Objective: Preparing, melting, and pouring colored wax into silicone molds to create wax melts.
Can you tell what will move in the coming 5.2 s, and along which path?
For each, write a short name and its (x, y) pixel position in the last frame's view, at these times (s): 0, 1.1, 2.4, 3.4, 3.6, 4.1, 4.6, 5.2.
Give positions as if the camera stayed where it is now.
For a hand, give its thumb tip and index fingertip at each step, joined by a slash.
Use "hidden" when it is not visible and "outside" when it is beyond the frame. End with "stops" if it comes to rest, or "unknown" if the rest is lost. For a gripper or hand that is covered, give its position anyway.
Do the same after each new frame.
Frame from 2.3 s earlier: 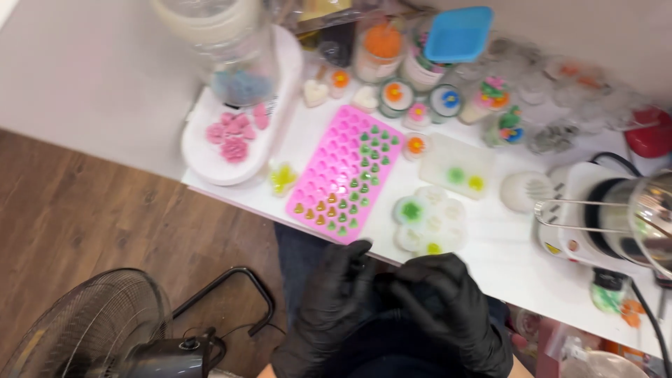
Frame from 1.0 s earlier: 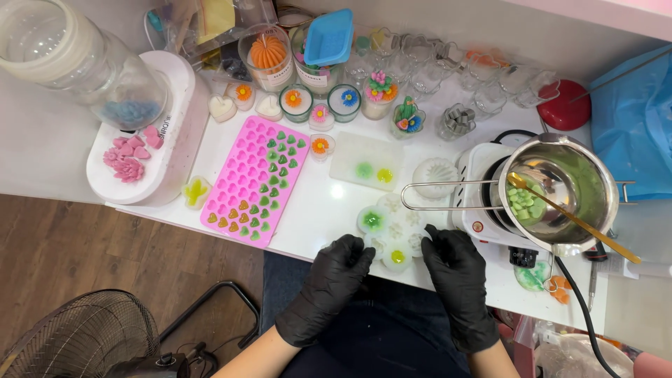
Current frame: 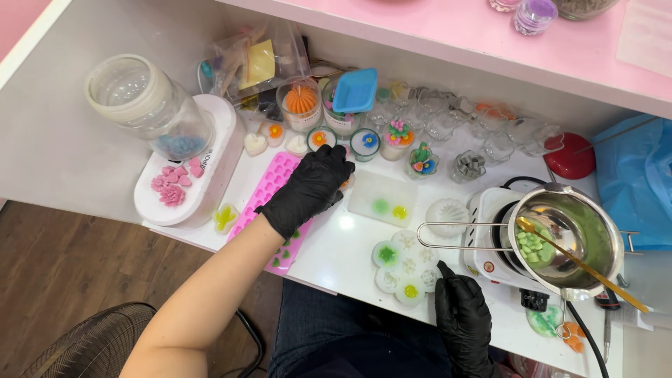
small candle with orange flower: (345, 183) (280, 125) (284, 129) stops
round white ribbed mold: (447, 217) (447, 217) (447, 217) (447, 217) (485, 329) (501, 317) stops
left hand: (335, 194)/(349, 168) (282, 141)/(281, 112) (367, 214)/(356, 172) (415, 275)/(420, 256) (449, 342)/(464, 322) (456, 334)/(485, 308) (367, 230)/(354, 191) (365, 237)/(355, 217)
right hand: (439, 286)/(444, 268) (441, 285)/(445, 270) (433, 281)/(438, 263) (461, 332)/(469, 312) (494, 350)/(498, 330) (513, 353)/(530, 335) (410, 296)/(411, 275) (375, 250)/(372, 228)

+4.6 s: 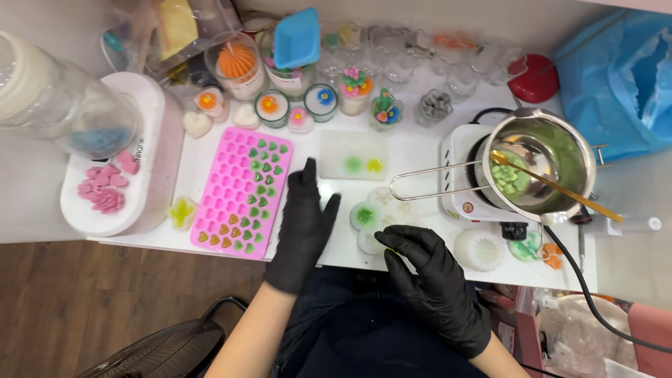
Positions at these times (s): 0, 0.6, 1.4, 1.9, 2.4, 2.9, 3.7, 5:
pink heart silicone mold: (243, 192) (243, 192) (261, 201) (260, 201) (268, 201) (281, 202) (287, 197) (287, 197)
left hand: (336, 197)/(312, 158) (334, 205)/(319, 186) (259, 265)/(271, 266) (264, 266)/(277, 264) (274, 265)/(286, 262) (292, 266)/(303, 264) (298, 278)/(307, 271) (358, 286)/(369, 282)
right hand: (389, 255)/(385, 233) (343, 217)/(335, 193) (304, 175)/(308, 183) (303, 184)/(308, 190) (313, 184)/(317, 189) (324, 185)/(327, 190) (338, 219)/(337, 219) (548, 227)/(563, 209)

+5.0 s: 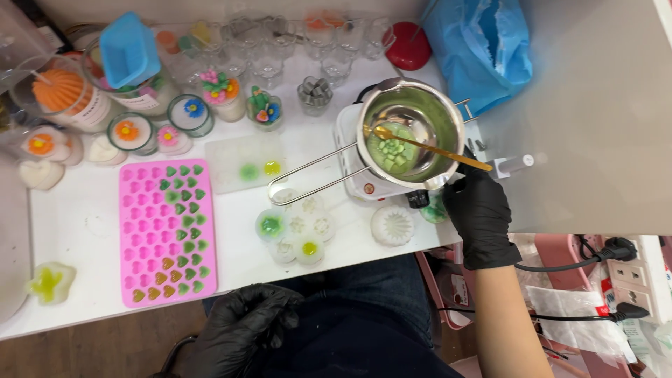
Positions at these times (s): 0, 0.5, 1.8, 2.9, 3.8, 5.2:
thin metal pick tool: hidden hidden (279, 281) (181, 234) (139, 239) (186, 225)
left hand: (279, 305)/(292, 295) (255, 303)/(266, 300) (113, 318)/(135, 301) (120, 312)/(141, 298) stops
right hand: (448, 187)/(457, 167) (497, 210)/(500, 184) (275, 280)/(260, 274) (190, 247)/(162, 232) (145, 248)/(122, 234) (194, 234)/(166, 220)

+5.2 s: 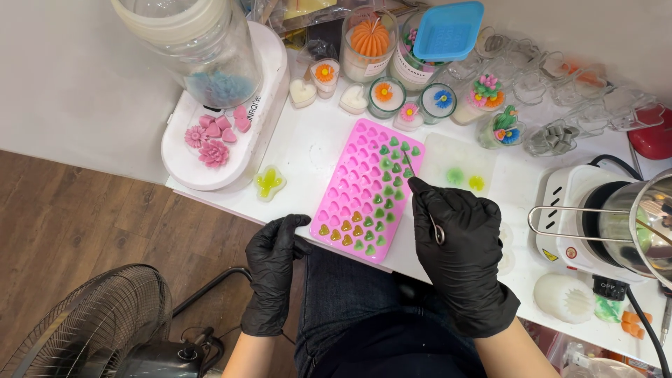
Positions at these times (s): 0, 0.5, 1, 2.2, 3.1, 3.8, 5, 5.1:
thin metal pick tool: (422, 194) (488, 305) hidden hidden hidden hidden hidden hidden
long gold spoon: (656, 233) (656, 233) (656, 233) (656, 233) outside (671, 260) outside outside
steel melting pot with wire handle: (648, 225) (648, 225) (648, 225) (648, 225) (648, 225) (651, 230) (665, 231) (663, 230)
left hand: (291, 222)/(304, 220) (291, 219)/(303, 217) (318, 228)/(324, 222) (459, 213)/(470, 199) (535, 240)/(559, 197) (535, 241)/(561, 200) (523, 239)/(543, 198) (524, 244)/(545, 203)
right hand: (418, 204)/(413, 181) (477, 329)/(472, 310) unknown

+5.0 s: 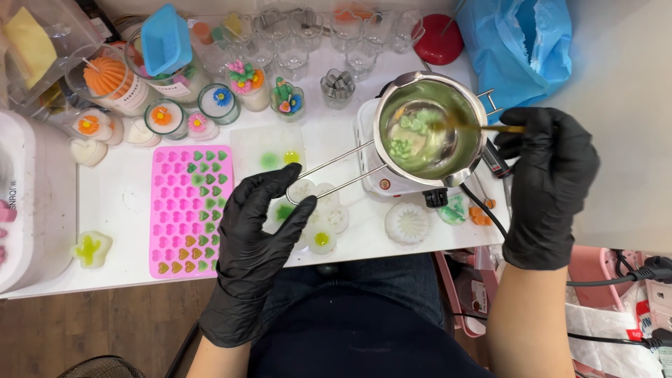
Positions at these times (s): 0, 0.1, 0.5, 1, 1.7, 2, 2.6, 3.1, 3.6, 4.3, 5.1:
long gold spoon: (478, 127) (454, 126) (449, 142) (435, 148) (468, 133) (456, 134) (469, 134) (457, 147) (445, 145) (467, 155) (457, 179)
left hand: (311, 204)/(293, 164) (315, 207)/(297, 168) (312, 209)/(295, 166) (319, 210)/(300, 170) (324, 214)/(306, 171) (327, 214)/(311, 170) (327, 215)/(312, 169) (328, 215)/(314, 170) (343, 210)/(329, 164) (361, 206)/(349, 169) (365, 204)/(353, 165)
right hand: (533, 119)/(513, 125) (505, 124)/(488, 126) (497, 134)/(482, 136) (469, 139)/(459, 143) (480, 139)/(480, 137) (471, 145)/(463, 134) (487, 135)/(495, 133) (468, 153)/(469, 143) (457, 163)/(459, 149) (473, 170)/(471, 154) (472, 196)/(462, 182)

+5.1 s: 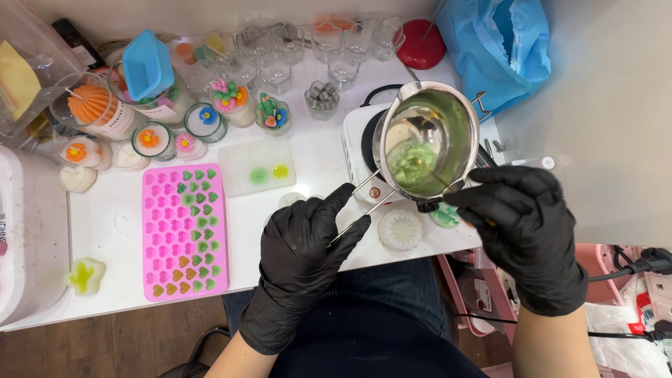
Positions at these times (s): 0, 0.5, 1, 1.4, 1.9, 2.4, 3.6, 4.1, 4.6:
long gold spoon: (452, 191) (455, 190) (487, 171) (474, 178) (466, 190) (459, 181) (464, 163) (450, 170) (441, 179)
left hand: (360, 221)/(347, 183) (360, 223)/(349, 184) (359, 223)/(348, 187) (358, 223)/(345, 187) (358, 223)/(345, 186) (357, 224)/(341, 187) (288, 227)/(289, 193) (258, 221)/(269, 204) (263, 224)/(273, 209)
right hand: (467, 208)/(456, 196) (461, 202)/(468, 195) (503, 174)/(512, 176) (481, 183)/(485, 175) (483, 193)/(485, 184) (475, 195)/(473, 183) (473, 165)/(485, 164) (459, 183)/(466, 174) (458, 180)/(459, 172)

